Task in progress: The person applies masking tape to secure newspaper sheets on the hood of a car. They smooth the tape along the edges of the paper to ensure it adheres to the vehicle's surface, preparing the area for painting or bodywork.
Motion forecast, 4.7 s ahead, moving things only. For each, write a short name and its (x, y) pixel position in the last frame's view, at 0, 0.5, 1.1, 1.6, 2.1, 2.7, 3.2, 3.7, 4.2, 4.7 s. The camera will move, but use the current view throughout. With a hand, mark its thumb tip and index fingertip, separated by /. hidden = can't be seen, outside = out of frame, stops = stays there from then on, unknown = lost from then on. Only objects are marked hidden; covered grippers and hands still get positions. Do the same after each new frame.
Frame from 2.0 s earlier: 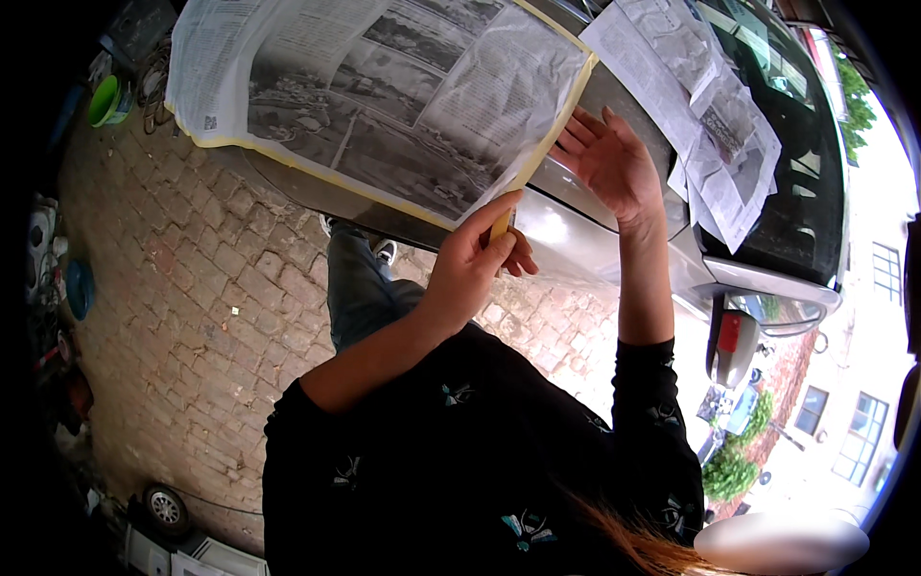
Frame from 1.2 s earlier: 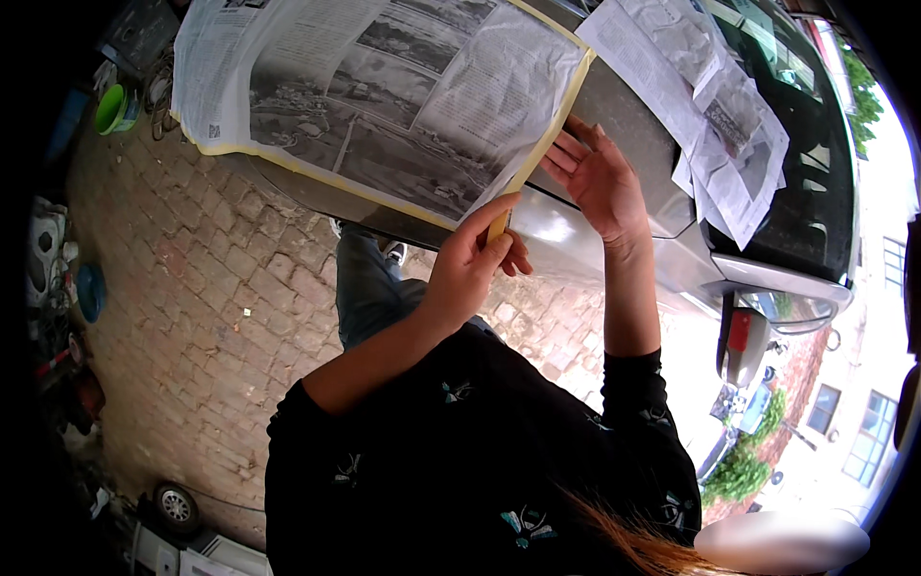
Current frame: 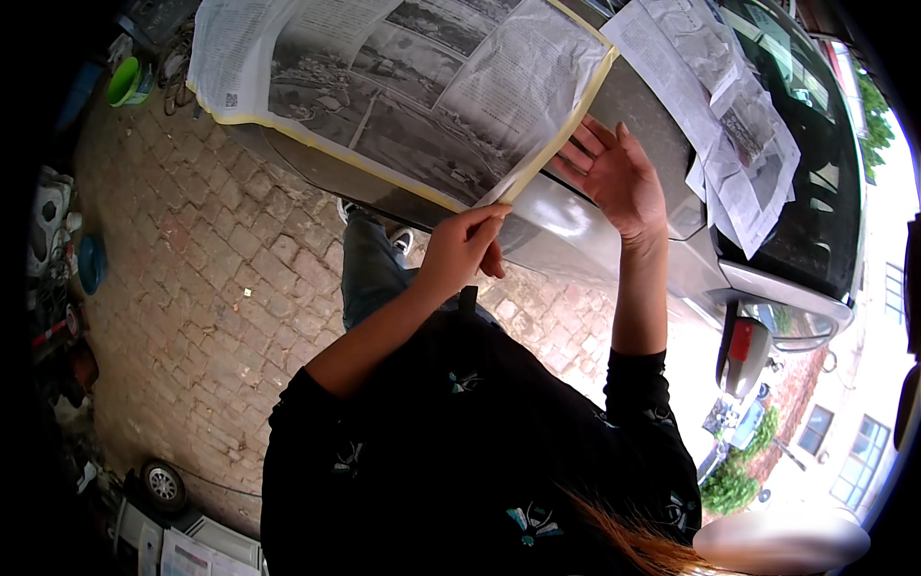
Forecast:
roll of yellow masking tape: (496, 232) (487, 231) (480, 250) (478, 259) (481, 242) (483, 239) (467, 249) (469, 250) hidden hidden
left hand: (500, 222)/(512, 211) (483, 192)/(504, 192) (476, 207)/(501, 208) (475, 223)/(500, 219) (481, 218)/(499, 209) (480, 218)/(499, 211) (476, 250)/(477, 249) (476, 225)/(476, 250) (475, 218)/(471, 246) (478, 216)/(470, 245)

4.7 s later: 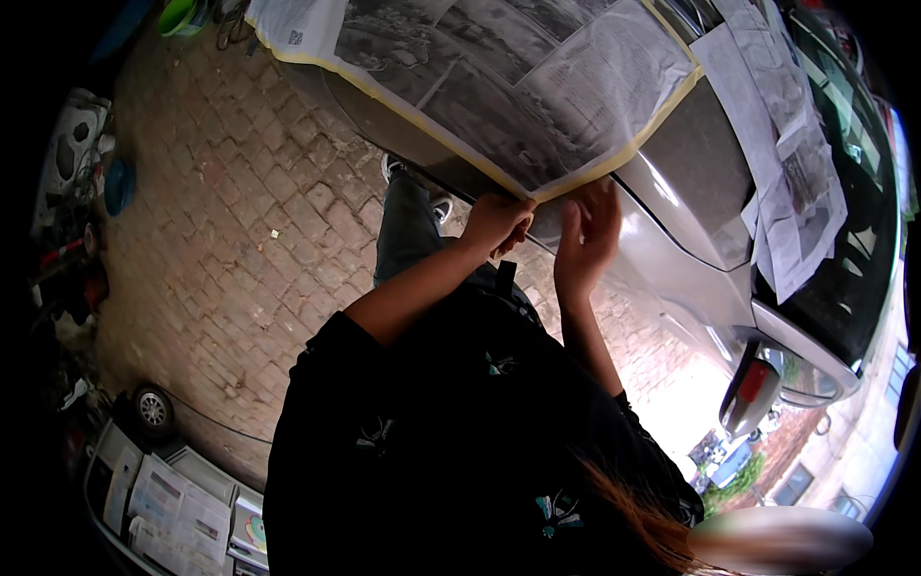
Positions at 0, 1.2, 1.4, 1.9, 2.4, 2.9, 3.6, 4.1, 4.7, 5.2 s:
roll of yellow masking tape: hidden (514, 232) (512, 235) (502, 224) (525, 303) (308, 208) (211, 72) outside (200, 2) outside
left hand: (533, 202)/(519, 229) (517, 205)/(528, 236) (517, 209)/(531, 237) (528, 244)/(519, 250) (520, 330)/(514, 323) (320, 227)/(330, 235) (214, 89)/(228, 92) (164, 19)/(173, 16) (191, 10)/(192, 23) outside/(219, 10)
right hand: (575, 204)/(599, 185) (538, 205)/(540, 194) (535, 206)/(536, 194) (531, 204)/(533, 197) (531, 192)/(545, 184) (587, 108)/(656, 102) (642, 45)/(692, 59) unknown

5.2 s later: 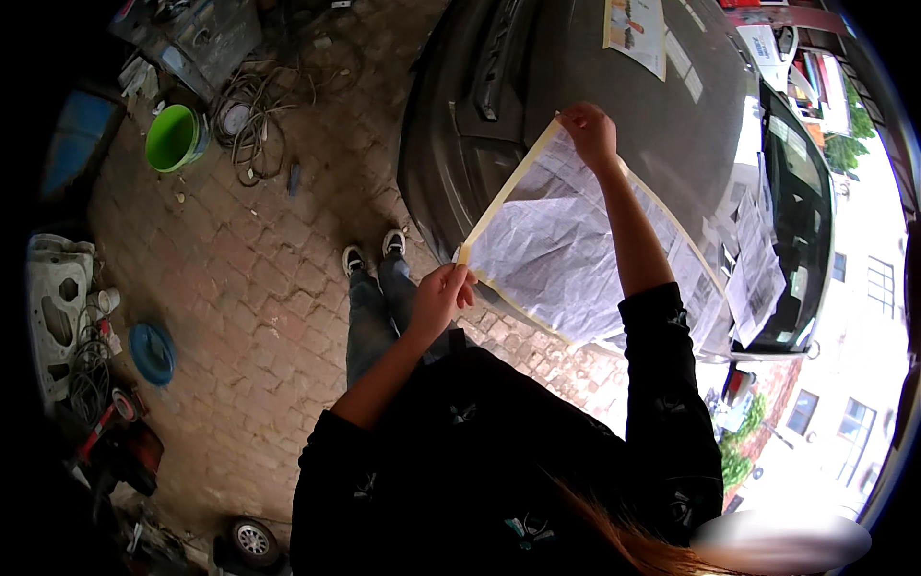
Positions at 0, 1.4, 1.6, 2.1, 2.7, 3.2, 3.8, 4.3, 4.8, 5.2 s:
left hand: (462, 267)/(473, 284) (467, 242)/(473, 263) (471, 243)/(477, 265) (478, 240)/(482, 261) (479, 237)/(484, 259) (464, 255)/(461, 276) stops
right hand: (560, 118)/(564, 117) (500, 158)/(513, 153) (499, 160)/(514, 159) (496, 178)/(508, 173) (493, 216)/(497, 208) (502, 214)/(497, 208) (502, 218)/(496, 212) (501, 222)/(500, 216) (480, 242)/(483, 235) (478, 243)/(479, 239)

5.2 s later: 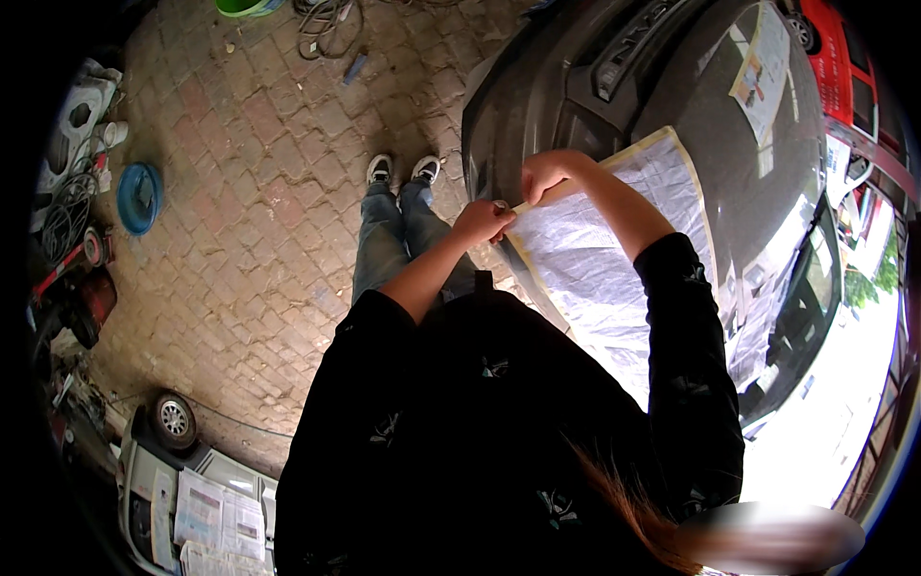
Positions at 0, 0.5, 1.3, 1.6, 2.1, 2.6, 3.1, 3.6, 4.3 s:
roll of yellow masking tape: (501, 213) (490, 210) hidden hidden hidden hidden (464, 243) (420, 179) (636, 293)
left hand: (515, 216)/(502, 231) (499, 222)/(492, 233) (497, 222)/(482, 237) (494, 223)/(482, 243) (498, 227)/(487, 249) (494, 221)/(489, 224) (467, 220)/(465, 226) (425, 195)/(428, 187) (657, 266)/(672, 240)
right hand: (531, 205)/(532, 202) (540, 209)/(534, 203) (528, 227)/(522, 217) (522, 229)/(517, 218) (513, 227)/(508, 220) (497, 224)/(500, 216) (487, 222)/(492, 216) (447, 223)/(437, 203) (614, 324)/(613, 306)

